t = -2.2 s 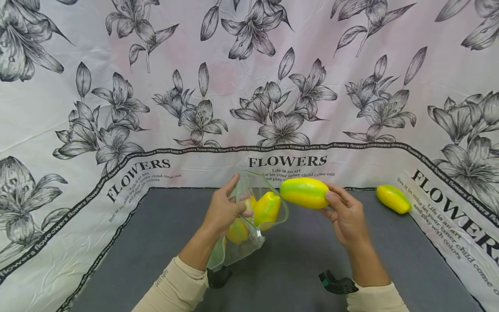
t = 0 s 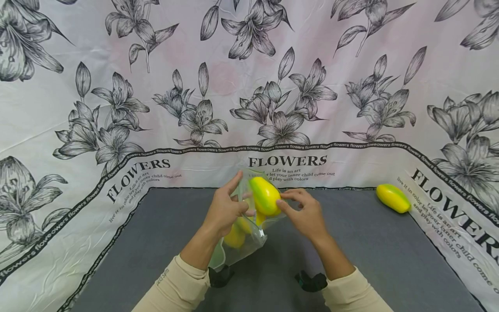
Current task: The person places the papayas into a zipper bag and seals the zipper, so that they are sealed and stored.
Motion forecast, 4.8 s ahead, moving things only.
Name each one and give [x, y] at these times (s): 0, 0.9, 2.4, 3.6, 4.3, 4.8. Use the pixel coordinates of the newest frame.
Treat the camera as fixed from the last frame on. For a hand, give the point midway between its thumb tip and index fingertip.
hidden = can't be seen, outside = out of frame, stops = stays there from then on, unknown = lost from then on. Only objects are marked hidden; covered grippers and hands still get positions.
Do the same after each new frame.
yellow-green papaya: [266, 197] [263, 204] [255, 213] stops
right hand: [281, 199] [281, 205] [362, 186] [413, 201] [406, 202] [406, 204]

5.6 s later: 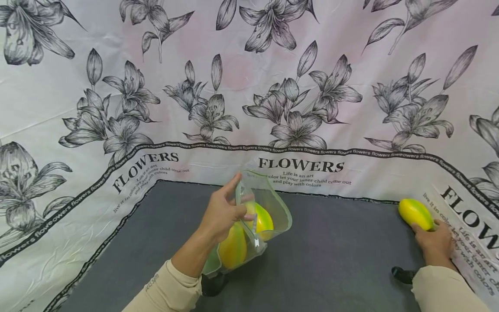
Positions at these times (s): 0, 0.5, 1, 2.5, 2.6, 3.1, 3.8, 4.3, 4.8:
yellow-green papaya: [261, 221] [261, 220] [260, 221] [261, 220] [262, 220] [263, 221] [262, 223] [264, 227] [257, 230]
yellow-green papaya: [416, 214] [416, 217] [420, 220] [372, 205] [365, 204] [338, 197] [295, 204] [282, 208] [273, 211]
right hand: [428, 222] [428, 221] [437, 223] [398, 211] [391, 209] [363, 200] [319, 202] [302, 206] [291, 208]

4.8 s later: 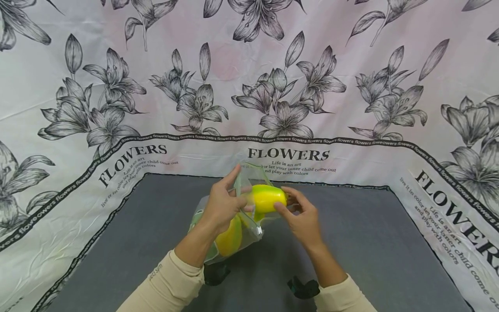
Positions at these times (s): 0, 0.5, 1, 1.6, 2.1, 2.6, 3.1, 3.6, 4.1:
clear zipper bag with green dinosaur print: [239, 219] [238, 220] [236, 219] [231, 216] [228, 216] [227, 219] [229, 221] stops
yellow-green papaya: [250, 218] [243, 221] [240, 222] [238, 222] [239, 223] hidden hidden hidden hidden
yellow-green papaya: [265, 198] [259, 203] [256, 208] [254, 214] [257, 214] [263, 218] [268, 223] [271, 228] [272, 232]
left hand: [248, 182] [248, 182] [248, 183] [248, 184] [251, 186] [258, 191] [265, 197] [271, 204] [275, 211]
right hand: [282, 196] [278, 198] [273, 204] [267, 211] [281, 204] [287, 204] [293, 204] [295, 207] [295, 209]

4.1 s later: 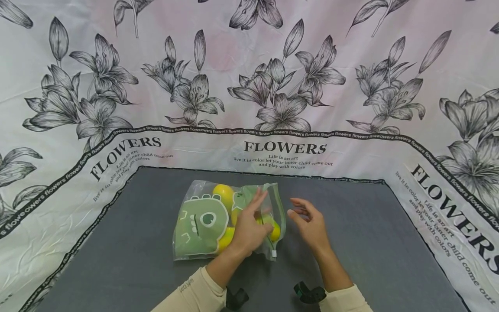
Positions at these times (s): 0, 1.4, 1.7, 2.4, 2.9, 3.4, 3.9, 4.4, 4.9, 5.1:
yellow-green papaya: [270, 228] [270, 223] [273, 215] stops
left hand: [273, 206] [265, 206] [259, 207] [256, 215] [259, 225] [263, 234] [272, 247] [281, 259] stops
right hand: [293, 204] [304, 204] [304, 204] [304, 210] [303, 218] [301, 227] [300, 236] [298, 246] [291, 253] [289, 255]

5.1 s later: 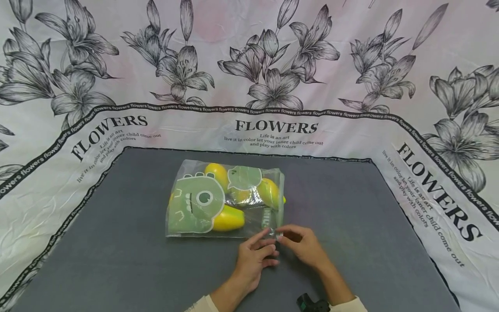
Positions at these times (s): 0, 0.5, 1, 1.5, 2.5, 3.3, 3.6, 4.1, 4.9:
right hand: [281, 233] [279, 232] [279, 232] [279, 224] [280, 219] [279, 219] [278, 219] [279, 214] [280, 203]

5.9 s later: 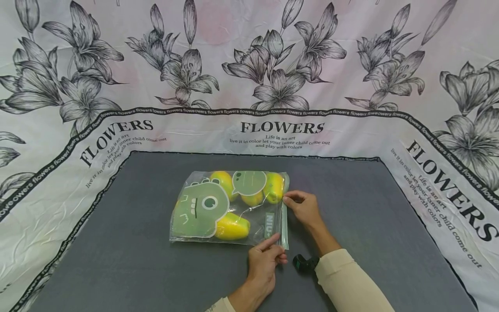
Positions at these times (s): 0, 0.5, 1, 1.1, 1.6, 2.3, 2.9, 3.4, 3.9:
right hand: [287, 197] [286, 193] [285, 189] [285, 188] [284, 185] [282, 184] [288, 177] [288, 174] [288, 172]

